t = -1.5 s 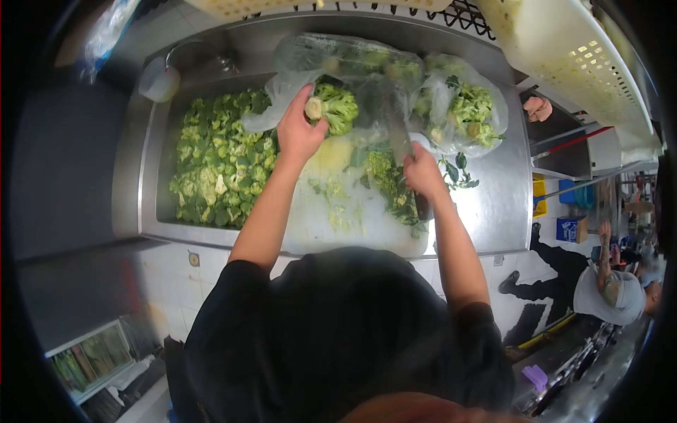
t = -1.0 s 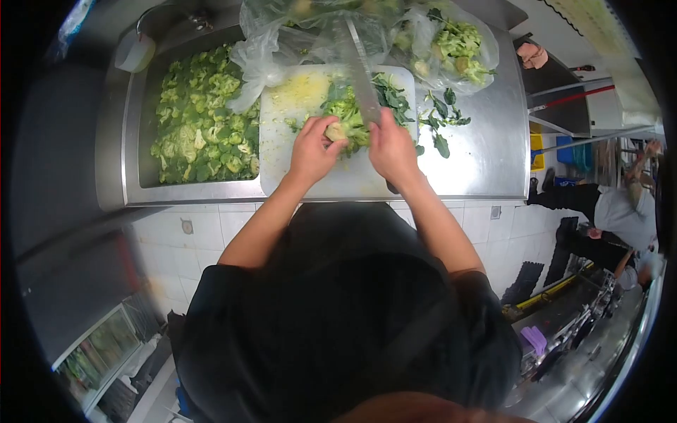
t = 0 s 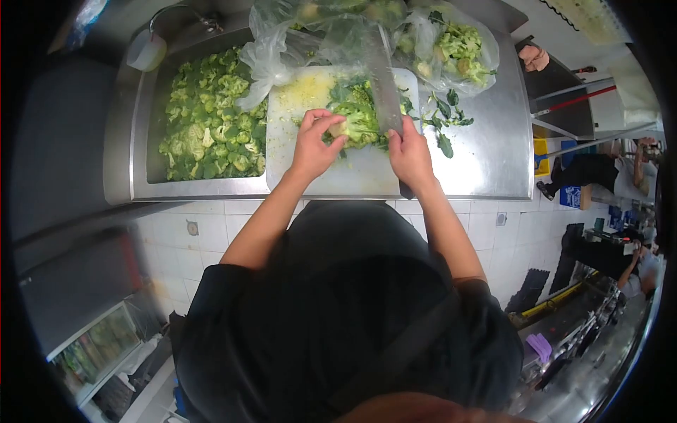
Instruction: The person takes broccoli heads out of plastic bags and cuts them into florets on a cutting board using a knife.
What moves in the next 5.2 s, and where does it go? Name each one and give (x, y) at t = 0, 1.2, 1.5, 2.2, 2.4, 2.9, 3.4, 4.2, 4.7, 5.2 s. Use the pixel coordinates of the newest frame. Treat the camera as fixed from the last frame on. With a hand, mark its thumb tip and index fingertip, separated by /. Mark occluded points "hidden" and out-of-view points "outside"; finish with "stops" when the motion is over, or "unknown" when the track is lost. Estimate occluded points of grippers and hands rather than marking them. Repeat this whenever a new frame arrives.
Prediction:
large kitchen knife: (388, 100) (396, 88) (367, 94) (362, 93) (353, 92) (383, 95) (402, 89) (342, 146) (333, 137) (447, 118)
broccoli head: (357, 119) (334, 132) (342, 124) (348, 126) (347, 125) (355, 124) (329, 141) (337, 142) (335, 134) (342, 144)
left hand: (344, 141)/(341, 121) (322, 142)/(318, 123) (328, 144)/(327, 123) (330, 146)/(330, 130) (331, 143)/(332, 127) (348, 155)/(335, 149) (310, 156)/(306, 138) (320, 161)/(317, 143) (320, 163)/(317, 146) (381, 108)/(372, 88)
right hand: (394, 132)/(398, 118) (400, 110)/(401, 101) (378, 120)/(380, 107) (369, 119)/(374, 105) (366, 120)/(372, 111) (390, 121)/(392, 109) (406, 116)/(408, 107) (358, 175)/(361, 163) (349, 169)/(350, 158) (444, 143)/(448, 137)

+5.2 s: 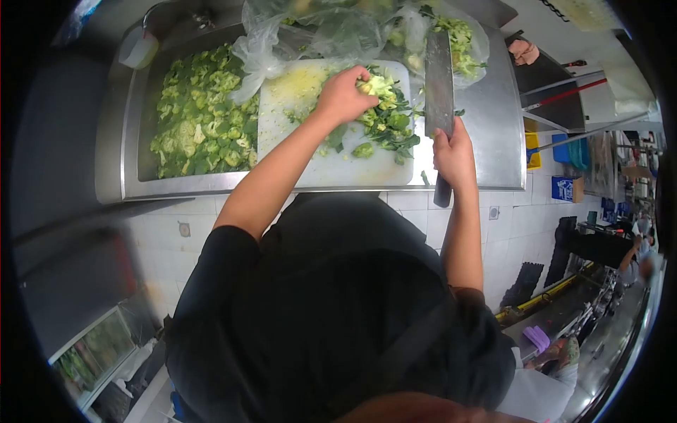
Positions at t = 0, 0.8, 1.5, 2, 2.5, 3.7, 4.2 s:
large kitchen knife: (439, 106) (472, 148) (346, 143) (363, 131) (358, 147) stops
broccoli head: (334, 133) (337, 125) (301, 127) (310, 128) (323, 132) (333, 144) (329, 136)
left hand: (374, 97)/(364, 78) (318, 125)/(345, 105) (301, 116)/(286, 123) (303, 119)/(298, 128) (320, 148)/(305, 136) (321, 147)/(317, 143) (320, 143)/(314, 143)
right hand: (437, 130)/(441, 125) (468, 169)/(469, 167) (366, 168)/(367, 155) (377, 157)/(379, 145) (379, 172)/(381, 163) (375, 170)/(377, 162) (385, 175)/(385, 165)

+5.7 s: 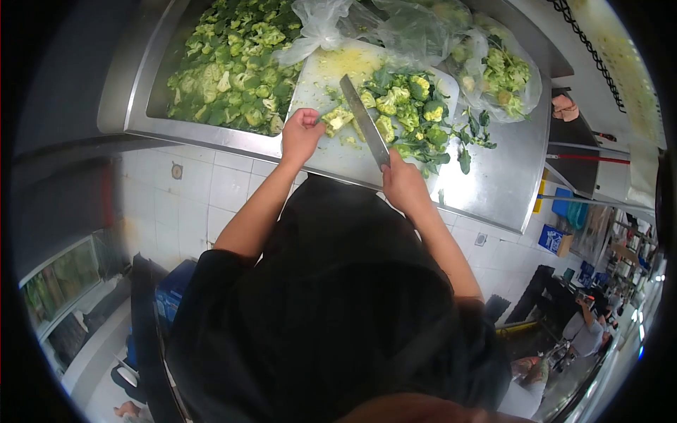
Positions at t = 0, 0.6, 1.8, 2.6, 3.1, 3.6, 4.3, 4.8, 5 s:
large kitchen knife: (372, 137) (368, 130) (343, 143) (369, 117) (379, 136) (364, 140) (452, 131) (471, 140) (469, 138)
broccoli head: (337, 119) (322, 125) (316, 125) hidden hidden hidden hidden hidden hidden
left hand: (324, 124)/(317, 120) (317, 125)/(308, 112) (311, 141)/(300, 124) (278, 114)/(251, 106) (336, 138)/(333, 116) (343, 136)/(340, 117) (275, 93)/(275, 89) (261, 103)/(253, 84) (359, 109)/(354, 77)
right hand: (385, 169)/(390, 156) (380, 160)/(385, 146) (372, 173)/(369, 163) (382, 150)/(386, 134) (391, 166)/(398, 154) (381, 171)/(381, 162) (450, 159)/(454, 150) (465, 169)/(467, 160) (464, 166)/(467, 158)

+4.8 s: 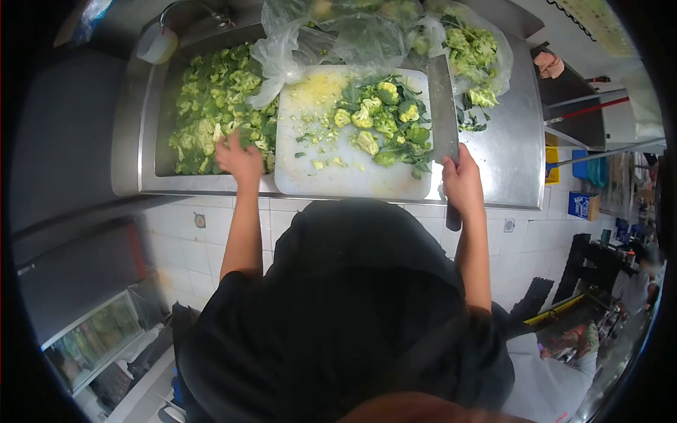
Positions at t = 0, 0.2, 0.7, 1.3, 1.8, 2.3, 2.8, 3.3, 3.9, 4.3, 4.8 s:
large kitchen knife: (445, 129) (443, 127) (441, 129) (448, 129) (469, 143) (466, 134) (451, 124) (463, 131) (473, 145) (453, 135) (423, 129)
left hand: (248, 147)/(236, 132) (332, 130)/(319, 102) (296, 126)/(288, 114) (373, 139)/(376, 118) (293, 119)/(276, 89) (379, 104)/(386, 78) (341, 100)/(331, 75) (290, 82)/(285, 68) (411, 124)/(410, 108) (354, 123)/(349, 101) (356, 118)/(358, 101)
right hand: (446, 159)/(447, 150) (445, 157)/(447, 148) (442, 156)/(443, 149) (449, 159)/(451, 150) (465, 172)/(469, 163) (465, 164)/(468, 156) (455, 152)/(459, 143) (464, 163)/(467, 153) (471, 174)/(472, 167) (457, 166)/(461, 158) (433, 160)/(437, 152)

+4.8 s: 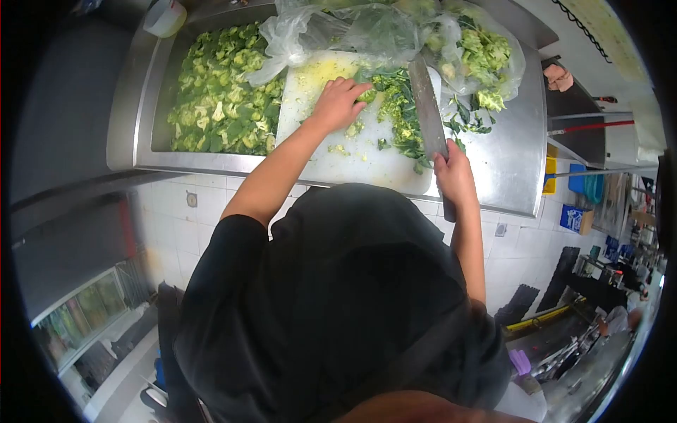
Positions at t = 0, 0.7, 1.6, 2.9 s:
large kitchen knife: (431, 125) (333, 145) (386, 122) (365, 79)
large clear plastic bag of broccoli heads: (349, 29) (349, 29) (368, 13) (366, 16)
left hand: (364, 106)/(367, 90) (243, 78)/(235, 70) outside (305, 27)/outside
right hand: (437, 157)/(442, 149) (347, 162)/(346, 160) (396, 148)/(401, 142) (376, 93)/(376, 90)

